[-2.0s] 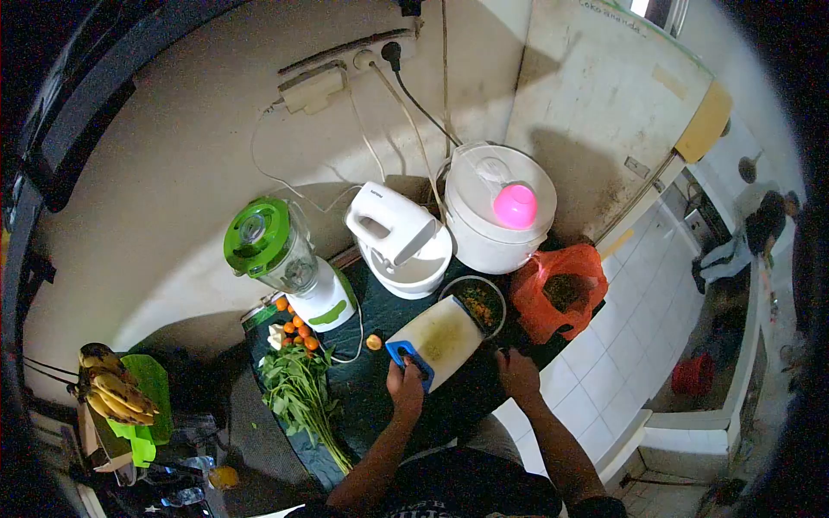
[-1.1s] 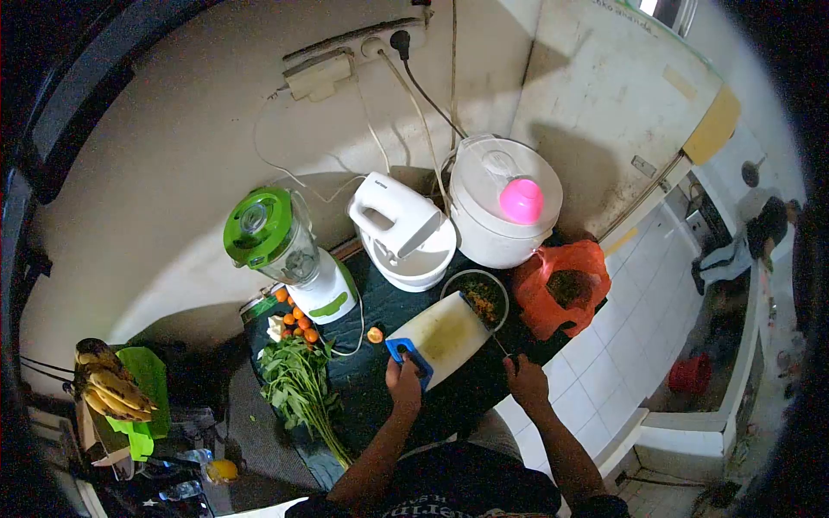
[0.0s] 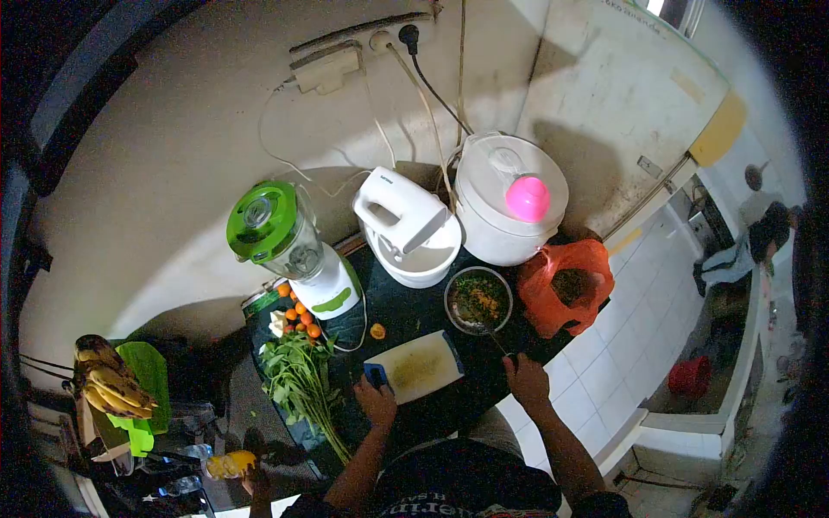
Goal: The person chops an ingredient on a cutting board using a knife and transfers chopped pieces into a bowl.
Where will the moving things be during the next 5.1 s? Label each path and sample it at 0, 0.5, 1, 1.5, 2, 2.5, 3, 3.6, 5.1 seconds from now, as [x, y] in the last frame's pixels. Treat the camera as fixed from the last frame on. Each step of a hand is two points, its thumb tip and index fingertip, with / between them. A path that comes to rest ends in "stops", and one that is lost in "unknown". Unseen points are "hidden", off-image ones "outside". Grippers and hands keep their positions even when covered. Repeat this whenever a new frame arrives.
kitchen knife with dark handle: [492, 335] [490, 333] [498, 343] [493, 338] [489, 339] [486, 342] [483, 343] [475, 345] [442, 379]
small yellow-orange vegetable piece: [378, 332] [378, 332] [378, 332] [384, 333] [389, 334] [394, 336] [397, 333] [399, 333] [417, 354]
left hand: [383, 388]/[362, 376] [447, 360]/[449, 336] [468, 339]/[478, 318] [386, 333]/[384, 321] [384, 340]/[378, 336] [398, 338]/[388, 335] [399, 340]/[393, 323] [406, 341]/[398, 325] [419, 360]/[411, 346]
right hand: [506, 360]/[520, 364] [505, 362]/[520, 365] [509, 369]/[524, 368] [510, 370]/[523, 367] [509, 370]/[523, 370] [505, 372]/[519, 375] [502, 375]/[515, 375] [497, 377]/[510, 375] [461, 412]/[473, 412]

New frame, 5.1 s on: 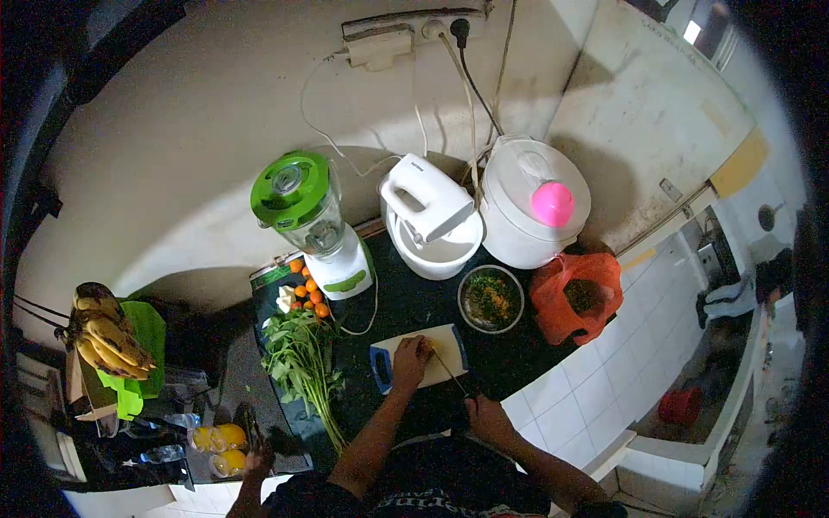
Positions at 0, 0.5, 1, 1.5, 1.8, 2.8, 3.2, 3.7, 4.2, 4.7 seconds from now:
left hand: [426, 351]/[420, 336] [427, 352]/[422, 340] [430, 353]/[423, 339] [430, 350]/[424, 337] [432, 350]/[426, 341] [435, 356]/[429, 350] [436, 356]/[429, 346] [439, 361]/[432, 355] stops
right hand: [465, 407]/[476, 408] [460, 408]/[471, 407] [457, 407]/[469, 408] [459, 403]/[469, 407] [458, 404]/[469, 405] [472, 404]/[478, 403] [472, 405]/[481, 404] [467, 388]/[476, 391] [475, 391]/[488, 393] [474, 397]/[488, 398]

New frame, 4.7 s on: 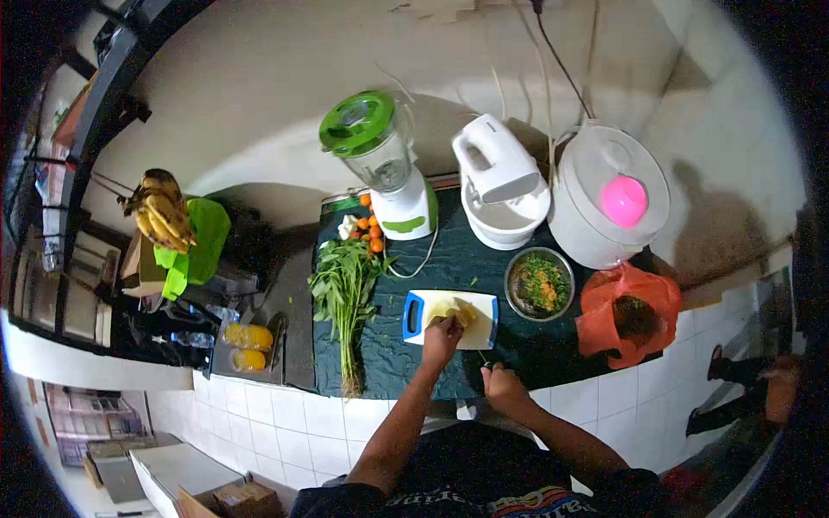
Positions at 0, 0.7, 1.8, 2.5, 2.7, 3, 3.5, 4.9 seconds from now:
kitchen knife with dark handle: [477, 346] [478, 344] [476, 344] [469, 327] [470, 327] [473, 337] [479, 340] [474, 353]
right hand: [481, 374]/[494, 380] [485, 375]/[499, 377] [482, 378]/[496, 381] [483, 355]/[494, 365] [482, 361]/[494, 369] [488, 372]/[501, 379] [490, 373]/[501, 380] [482, 385]/[497, 389]

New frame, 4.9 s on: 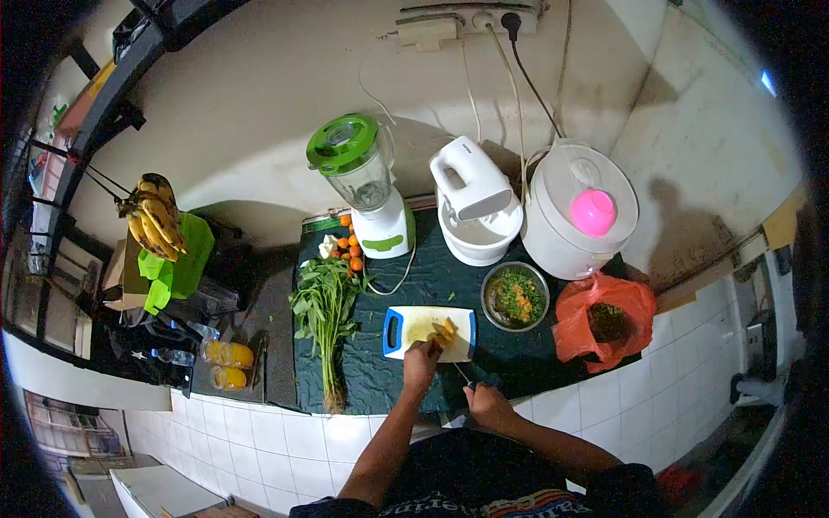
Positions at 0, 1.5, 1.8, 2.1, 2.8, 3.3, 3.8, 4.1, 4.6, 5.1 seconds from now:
kitchen knife with dark handle: [455, 364] [447, 354] [454, 363] [456, 362] [449, 362] [440, 365] [432, 360] [426, 337] [421, 341] [424, 331]
small yellow-orange vegetable piece: [435, 341] [434, 341] [435, 339] [430, 338] [420, 343] [417, 344] [415, 342] [412, 345] stops
left hand: [440, 348]/[435, 345] [441, 352]/[434, 347] [439, 349]/[432, 344] [434, 347]/[429, 336] [419, 349]/[416, 342] [418, 348]/[415, 341] [418, 349]/[414, 343] stops
right hand: [464, 394]/[479, 397] [461, 382]/[475, 388] [467, 395]/[482, 397] [470, 393]/[485, 401] [458, 388]/[472, 394] [447, 389]/[462, 392] [438, 387]/[453, 393] [433, 371]/[447, 376] [425, 373]/[441, 381] [425, 361]/[435, 365]

